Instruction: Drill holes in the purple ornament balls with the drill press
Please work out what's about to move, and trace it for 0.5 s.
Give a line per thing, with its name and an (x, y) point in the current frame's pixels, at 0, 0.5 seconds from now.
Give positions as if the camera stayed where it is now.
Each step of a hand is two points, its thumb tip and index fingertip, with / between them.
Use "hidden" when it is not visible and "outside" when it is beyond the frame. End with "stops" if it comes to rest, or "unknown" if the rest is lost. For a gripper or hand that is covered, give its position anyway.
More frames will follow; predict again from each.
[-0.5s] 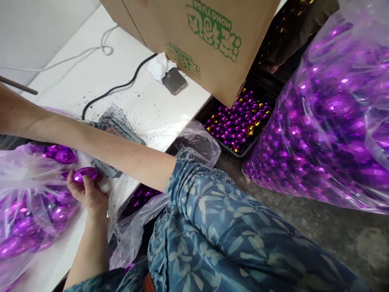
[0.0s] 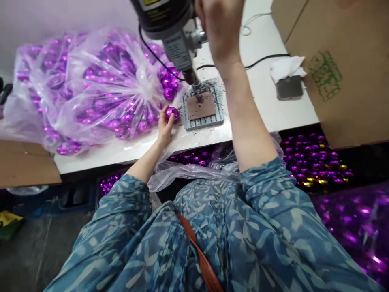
left hand: (175, 110)/(168, 105) (184, 119)/(177, 104)

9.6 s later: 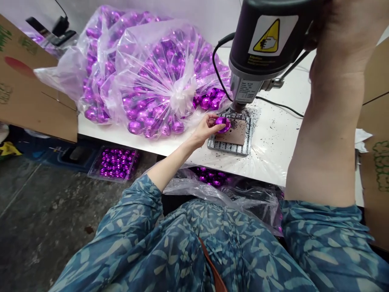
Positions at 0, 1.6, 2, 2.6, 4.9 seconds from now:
purple ornament ball: (223, 124) (233, 127) (233, 127) (233, 127) hidden
left hand: (224, 124)/(221, 117) (236, 135)/(230, 122) (236, 135)/(231, 122) (236, 135)/(231, 122) (208, 97)/(207, 94)

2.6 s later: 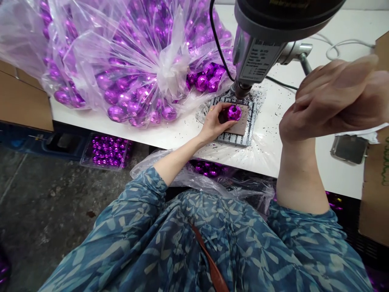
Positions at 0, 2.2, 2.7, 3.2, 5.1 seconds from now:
purple ornament ball: hidden (205, 78) (213, 106) (219, 113) (232, 114)
metal drill press lever: (306, 66) hidden hidden (330, 40) hidden
left hand: (237, 122)/(232, 107) (205, 75)/(204, 70) (208, 90)/(220, 100) (219, 103)/(217, 105) (237, 121)/(231, 106)

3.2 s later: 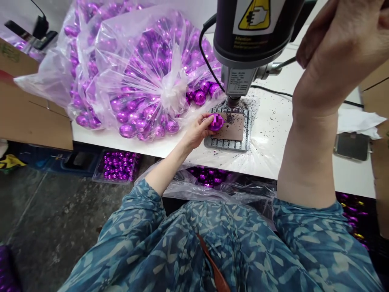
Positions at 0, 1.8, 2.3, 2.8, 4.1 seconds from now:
purple ornament ball: (216, 122) (229, 122) (230, 122) (230, 122) hidden
left hand: (214, 114)/(214, 116) (234, 128)/(227, 115) (235, 128)/(226, 117) (235, 129)/(227, 117) (209, 128)/(213, 128)

